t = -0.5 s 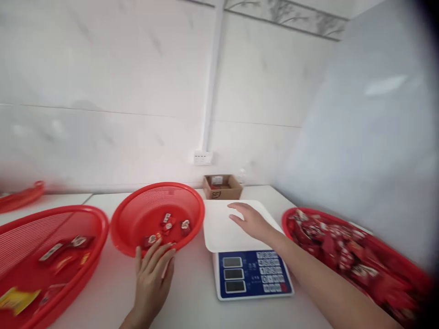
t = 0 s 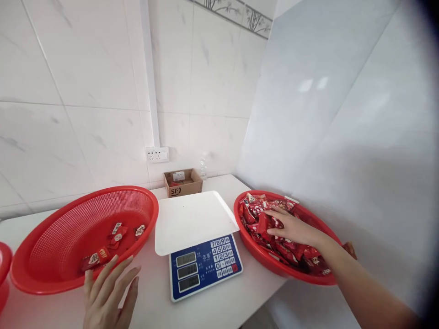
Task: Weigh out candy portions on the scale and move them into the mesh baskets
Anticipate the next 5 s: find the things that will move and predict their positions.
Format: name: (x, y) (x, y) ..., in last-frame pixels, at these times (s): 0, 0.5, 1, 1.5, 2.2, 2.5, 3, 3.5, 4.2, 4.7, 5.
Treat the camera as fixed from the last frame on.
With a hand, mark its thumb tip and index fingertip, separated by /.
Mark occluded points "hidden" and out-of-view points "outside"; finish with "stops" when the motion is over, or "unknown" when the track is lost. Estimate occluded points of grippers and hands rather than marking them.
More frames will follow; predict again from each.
red packet with large yellow characters: hidden (247, 197) (179, 227) (179, 226) (179, 223) (171, 228) stops
red packet with gold print: hidden hidden hidden hidden (260, 206) (202, 212) (187, 228) stops
left hand: (130, 280)/(139, 272) (138, 281)/(149, 272) (127, 279)/(134, 262) (125, 266)/(122, 250) (194, 251)/(193, 229) (184, 249)/(184, 236) (184, 251)/(185, 234) (151, 280)/(154, 259) (157, 290)/(164, 266) (159, 291)/(166, 267) (158, 294)/(165, 269)
right hand: (268, 229)/(263, 212) (250, 201)/(249, 198) (180, 239)/(174, 223) (257, 211)/(253, 197) (265, 204)/(257, 197) (204, 219)/(196, 211) (191, 236)/(179, 229) (289, 223)/(288, 214) (271, 222)/(273, 214) (269, 223)/(266, 212) (265, 236)/(260, 225)

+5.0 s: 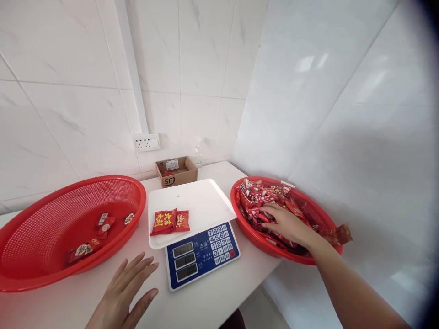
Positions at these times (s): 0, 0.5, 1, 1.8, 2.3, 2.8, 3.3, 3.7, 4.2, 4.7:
red candy with white round logo: hidden (273, 212) (255, 199) (180, 219) stops
tiny red and gold candy: hidden hidden hidden hidden (196, 217) (196, 217) (196, 217) (196, 217) (205, 203) hidden
dark red candy with white emblem: hidden hidden hidden hidden hidden hidden hidden (292, 225) (199, 218) (196, 222)
left hand: (154, 290)/(159, 264) (157, 292)/(163, 264) (156, 292)/(162, 269) (144, 308)/(152, 281) (137, 313)/(146, 286) (143, 314)/(150, 287) (145, 313)/(151, 283) (145, 312)/(151, 283) (141, 322)/(150, 295) (140, 326)/(151, 295)
right hand: (262, 222)/(256, 212) (266, 211)/(268, 211) (244, 197)/(243, 198) (171, 233)/(171, 205) unknown

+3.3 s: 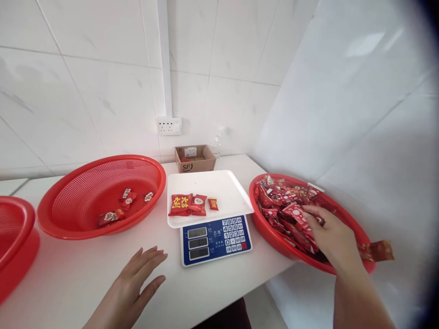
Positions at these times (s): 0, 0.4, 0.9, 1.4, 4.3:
small round red mesh basket: (103, 196) (103, 196) (103, 196) (103, 196) (88, 195)
tiny red and gold candy: (213, 204) (213, 204) (224, 192) hidden (128, 185)
dark red candy with white emblem: hidden (317, 229) (215, 206) (211, 209) (210, 210)
left hand: (162, 279)/(169, 255) (163, 278)/(169, 256) (159, 285)/(167, 265) (158, 288)/(168, 265) (42, 227)/(63, 216)
right hand: (305, 213)/(300, 208) (317, 205)/(317, 206) (216, 191)/(215, 187) (204, 209)/(206, 194) unknown

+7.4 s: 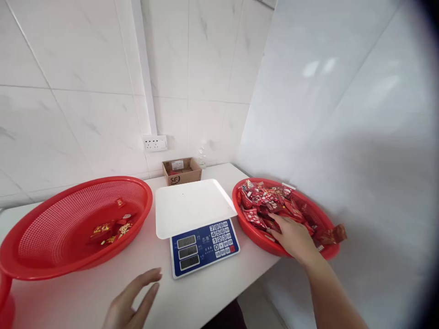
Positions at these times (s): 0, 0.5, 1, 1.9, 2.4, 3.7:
red polka-dot candy: hidden hidden (269, 203) (173, 207) (171, 212) (164, 222)
red polka-dot candy: hidden hidden hidden (191, 209) (196, 210) (259, 218)
right hand: (270, 227)/(266, 215) (259, 223)/(249, 205) (266, 205)/(263, 199) (194, 214)/(187, 207) (205, 217)/(201, 207) (292, 217)/(287, 216)

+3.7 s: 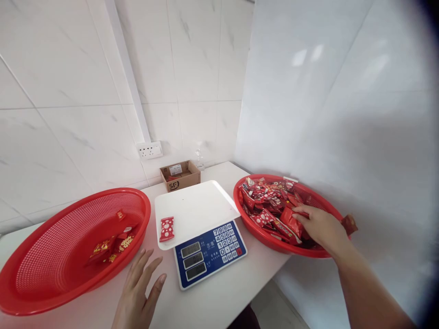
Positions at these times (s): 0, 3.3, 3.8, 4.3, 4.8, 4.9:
orange-red square packet: (292, 219) (174, 226) stops
long maroon candy: hidden (265, 193) (191, 215) (193, 226) stops
small red candy with gold lettering: hidden (268, 179) (187, 196) (200, 199) (189, 207) (191, 217)
small orange-red candy: hidden (285, 171) (199, 185) (211, 189) (197, 194) (194, 201)
left hand: (159, 277)/(160, 261) (159, 304)/(163, 287) (146, 319)/(152, 301) (160, 310)/(165, 293) (156, 313)/(161, 296) (157, 312)/(162, 295)
right hand: (296, 212)/(292, 212) (262, 166)/(258, 177) (189, 183)/(189, 195) (200, 188)/(201, 198) (186, 201)/(191, 207) (187, 208)/(191, 211)

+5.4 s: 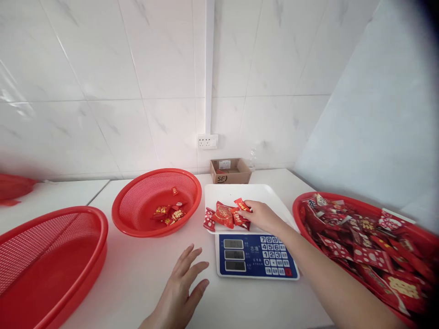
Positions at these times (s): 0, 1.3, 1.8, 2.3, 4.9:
small orange-red candy: (243, 206) (330, 216) hidden hidden hidden
small dark red and white candy: hidden hidden (352, 214) (360, 194) hidden
right hand: (239, 210)/(244, 215) (341, 218)/(332, 214) (347, 220)/(340, 209) (366, 194)/(360, 191) (346, 217)/(337, 209)

